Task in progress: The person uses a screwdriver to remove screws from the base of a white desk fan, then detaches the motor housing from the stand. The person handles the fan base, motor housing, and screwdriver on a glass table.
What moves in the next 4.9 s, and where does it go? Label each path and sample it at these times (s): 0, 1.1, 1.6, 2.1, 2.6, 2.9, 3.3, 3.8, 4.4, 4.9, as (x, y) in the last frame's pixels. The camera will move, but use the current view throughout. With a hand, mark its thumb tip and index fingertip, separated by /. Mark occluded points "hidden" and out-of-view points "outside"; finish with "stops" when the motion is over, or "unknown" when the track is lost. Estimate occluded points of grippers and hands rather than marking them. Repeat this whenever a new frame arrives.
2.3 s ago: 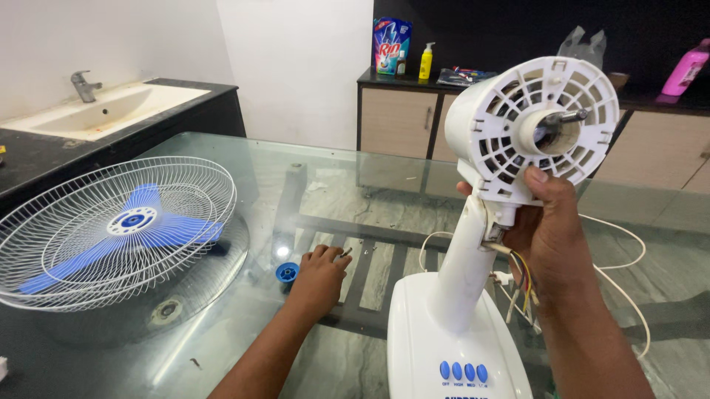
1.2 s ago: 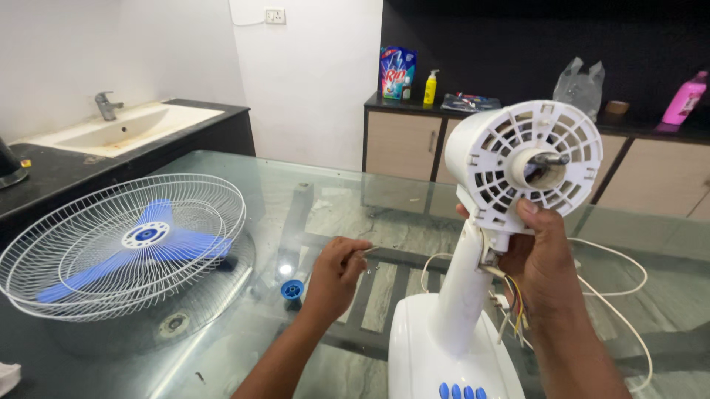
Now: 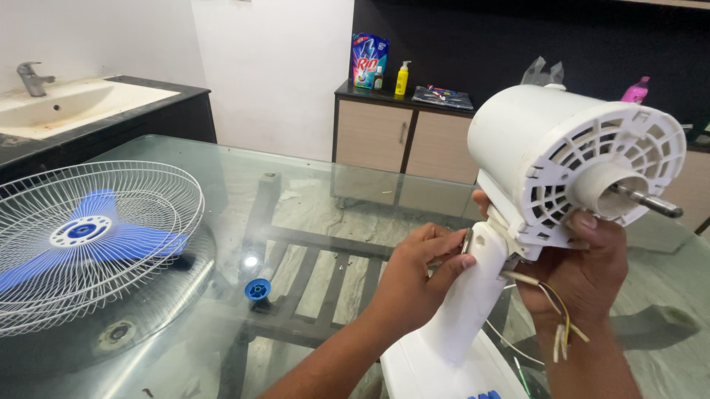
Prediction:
white desk fan (stand with motor housing): (490, 242) (507, 238) (508, 244) (506, 250) (500, 253) (501, 253) (497, 252) (497, 250) (493, 259) (478, 260)
small metal bolt: (466, 241) (494, 239) (494, 248) (490, 250) (488, 253) (490, 253) (487, 253) (489, 254) hidden hidden
left hand: (470, 259)/(471, 237) (483, 265)/(487, 249) (474, 268)/(485, 247) (473, 267)/(482, 250) (474, 268)/(482, 254) (473, 266)/(480, 254) (477, 267)/(480, 256) (487, 260)/(479, 258) (487, 262)/(490, 248) (464, 258)/(482, 243)
right hand: (572, 214)/(535, 161) (610, 183)/(552, 152) (618, 193)/(546, 153) (617, 200)/(561, 163) (596, 192)/(541, 157) (593, 193)/(541, 156) (586, 205)/(536, 155) (577, 200)/(529, 160) (570, 204)/(521, 172) (551, 207)/(502, 175)

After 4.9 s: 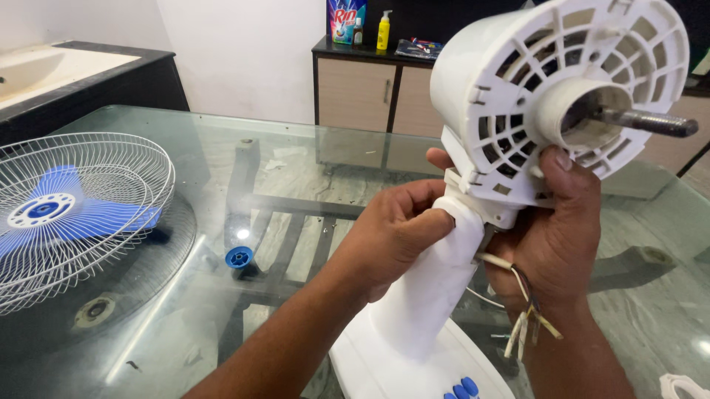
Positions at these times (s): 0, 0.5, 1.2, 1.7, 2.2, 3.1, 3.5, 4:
white desk fan (stand with motor housing): (466, 222) (442, 227) (422, 245) (427, 264) (443, 282) (403, 230) (374, 212) (376, 217)
left hand: (450, 220)/(470, 202) (421, 221)/(454, 200) (407, 228)/(439, 201) (388, 237)/(402, 206) (424, 268)/(419, 222) (399, 191)/(386, 160) (399, 193)/(391, 170) (400, 198)/(397, 178)
right hand: (556, 150)/(494, 116) (518, 160)/(481, 131) (477, 205)/(480, 158) (472, 227)/(523, 136) (450, 231)/(582, 110) (449, 267)/(571, 101) (563, 181)/(651, 85) (511, 188)/(621, 91)

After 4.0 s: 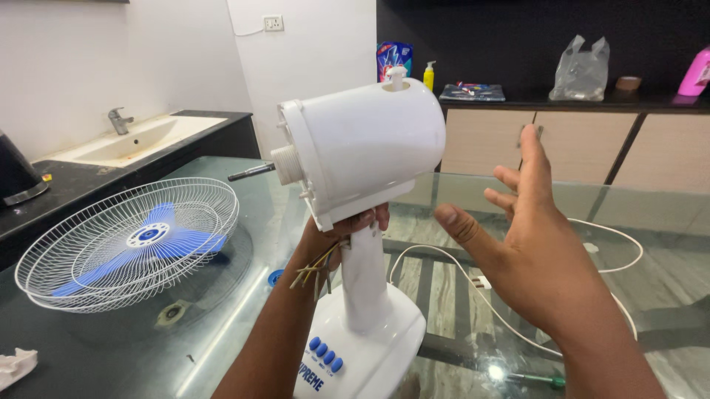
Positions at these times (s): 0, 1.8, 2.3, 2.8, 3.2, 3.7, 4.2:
white desk fan (stand with motor housing): (359, 235) (382, 322) (365, 305) (347, 285) (330, 267) (289, 291) (322, 308)
left hand: (376, 221)/(378, 207) (476, 290)/(477, 273) unknown
right hand: (439, 212)/(542, 140) (387, 267)/(391, 255) (370, 291)/(374, 280) (374, 295)/(379, 283) (479, 259)/(487, 243) outside outside

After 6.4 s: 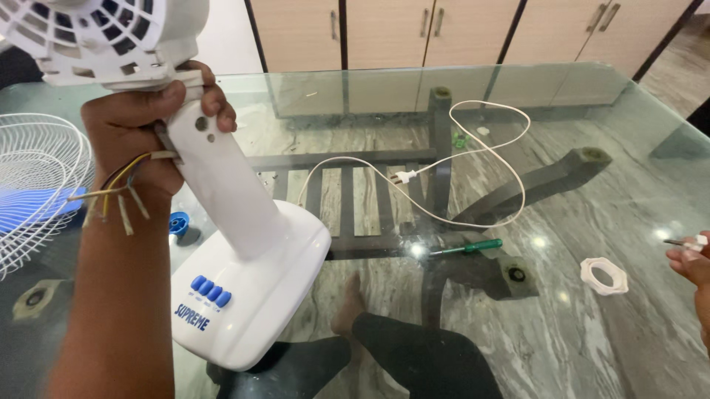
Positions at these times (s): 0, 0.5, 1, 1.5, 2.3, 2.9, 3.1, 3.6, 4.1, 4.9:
white desk fan (stand with motor housing): (205, 150) (213, 157) (221, 157) (223, 147) (209, 139) stops
screw with white plastic knob: (690, 244) (693, 244) hidden hidden (261, 124) (255, 137) (256, 135) (246, 139) (251, 137) (243, 133)
left hand: (174, 88)/(189, 73) (180, 99)/(194, 88) (197, 97)/(216, 87) (222, 100)/(231, 81) (216, 90)/(226, 73) (217, 97)/(229, 78) (220, 95)/(232, 77) (217, 97)/(231, 78) (220, 98)/(232, 80) (223, 101)/(231, 85)
right hand: (691, 254)/(696, 245) (704, 249)/(694, 262) unknown

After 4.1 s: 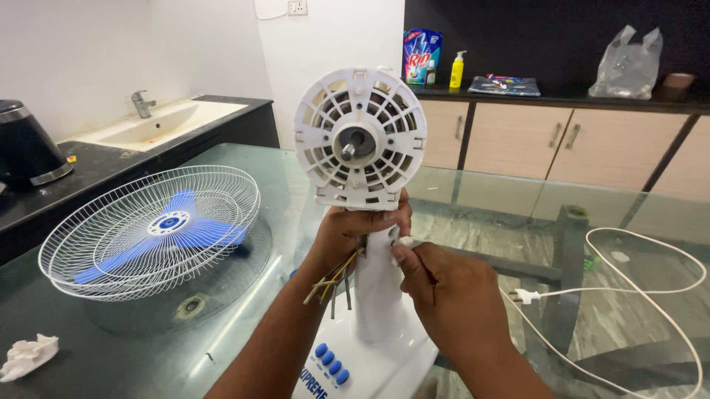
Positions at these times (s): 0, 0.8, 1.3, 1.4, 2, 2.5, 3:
right hand: (398, 249)/(408, 266) (404, 258)/(419, 239) (417, 271)/(420, 252) (419, 284)/(422, 260) (417, 313)/(423, 292) (390, 331)/(398, 286) (402, 297)/(419, 252)

